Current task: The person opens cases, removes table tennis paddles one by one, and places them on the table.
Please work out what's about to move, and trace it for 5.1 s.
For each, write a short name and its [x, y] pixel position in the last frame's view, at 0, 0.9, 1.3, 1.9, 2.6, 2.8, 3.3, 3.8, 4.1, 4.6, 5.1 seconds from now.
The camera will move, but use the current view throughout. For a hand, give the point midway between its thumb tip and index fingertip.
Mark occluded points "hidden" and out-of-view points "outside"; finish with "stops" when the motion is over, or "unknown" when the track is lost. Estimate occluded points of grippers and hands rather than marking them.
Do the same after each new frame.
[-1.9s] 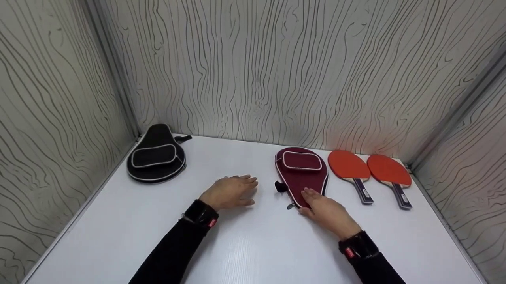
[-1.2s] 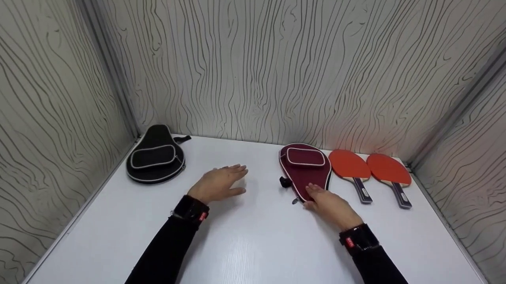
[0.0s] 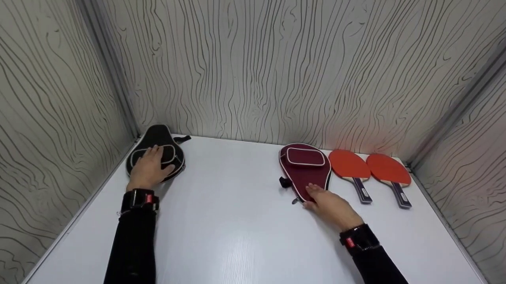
black paddle case: [156, 155] [165, 159] [176, 162] [191, 167] [207, 174] [215, 178] [225, 185] [230, 192] stops
left hand: [174, 164] [188, 167] [197, 168] [208, 172] [227, 180] [235, 185] [243, 196] [245, 199] [246, 196] stops
right hand: [311, 203] [312, 202] [311, 203] [311, 203] [296, 203] [291, 205] [280, 209] [275, 212] [273, 216] [276, 215] [277, 214]

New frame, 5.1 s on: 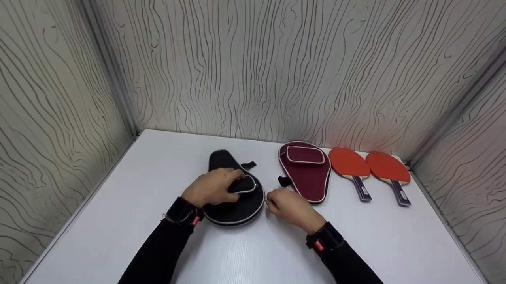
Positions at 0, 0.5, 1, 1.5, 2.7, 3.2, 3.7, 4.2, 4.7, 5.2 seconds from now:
black paddle case: [232, 190] [232, 187] [232, 187] [232, 187] [239, 197] [238, 196] [238, 191] [237, 186] [236, 182] [239, 182]
right hand: [277, 212] [275, 215] [266, 224] [271, 219] [288, 210] [288, 211] [287, 211] [283, 212] [273, 220] [282, 212]

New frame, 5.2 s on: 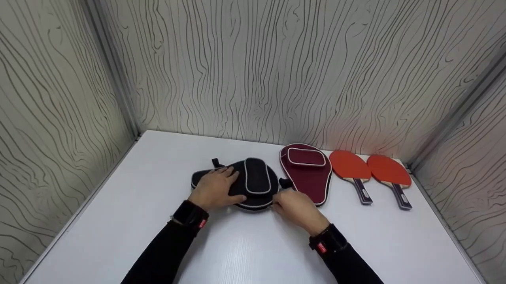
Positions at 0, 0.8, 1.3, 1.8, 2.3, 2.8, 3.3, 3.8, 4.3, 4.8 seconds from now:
black paddle case: [240, 184] [248, 185] [248, 184] [247, 182] [248, 182] [250, 181] [252, 185] [254, 193] stops
left hand: [247, 192] [250, 201] [249, 197] [249, 194] [249, 194] [251, 198] [257, 208] [265, 220] [266, 230] [267, 227]
right hand: [283, 214] [295, 207] [292, 211] [282, 214] [270, 216] [273, 213] [286, 207] [291, 204] stops

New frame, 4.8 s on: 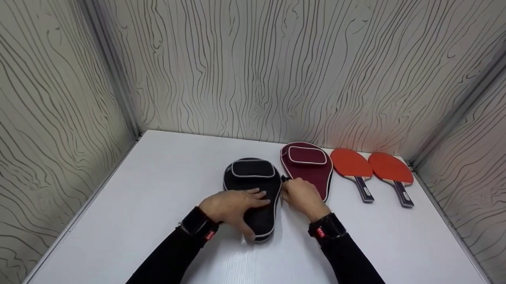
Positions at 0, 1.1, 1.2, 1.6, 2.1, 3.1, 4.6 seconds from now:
black paddle case: [253, 194] [246, 185] [245, 184] [241, 181] [233, 176] [227, 174] [223, 181]
left hand: [268, 226] [265, 215] unknown
right hand: [291, 201] [284, 205] [283, 205] [279, 207] [274, 209] [274, 210] [283, 209]

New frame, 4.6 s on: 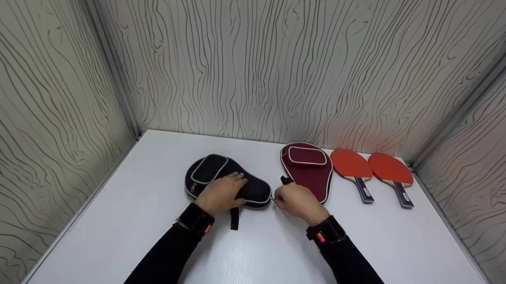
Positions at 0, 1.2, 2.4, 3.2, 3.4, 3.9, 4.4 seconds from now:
black paddle case: [223, 181] [223, 182] [245, 187] [247, 188] [247, 188] [242, 176] [241, 176]
left hand: [250, 198] [251, 196] [255, 214] [271, 220] [269, 221] [256, 201] [248, 189]
right hand: [283, 209] [265, 219] [287, 197] [285, 201] [284, 202] [279, 204] [271, 206]

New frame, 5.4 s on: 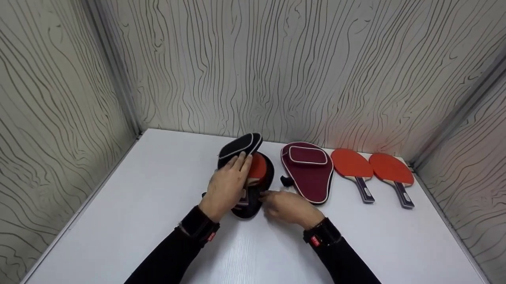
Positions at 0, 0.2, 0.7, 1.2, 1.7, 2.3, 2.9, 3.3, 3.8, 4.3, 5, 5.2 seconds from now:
black paddle case: [246, 175] [244, 176] [242, 181] [230, 183] [231, 186] [236, 207] [239, 217] stops
red table tennis paddle: [255, 172] [255, 172] [255, 172] [255, 172] [255, 172] [255, 172] [255, 172] [272, 203] [272, 203] [270, 202] [266, 193] [263, 189]
left hand: [253, 176] [247, 171] [236, 162] [232, 176] [237, 187] [241, 217] [246, 233] [271, 238] [287, 244] [281, 237] [273, 222] [270, 213]
right hand: [269, 212] [270, 213] [276, 213] [275, 211] [278, 220] [289, 242] [293, 253] [295, 253] [296, 257] [296, 255] [290, 253] [290, 251]

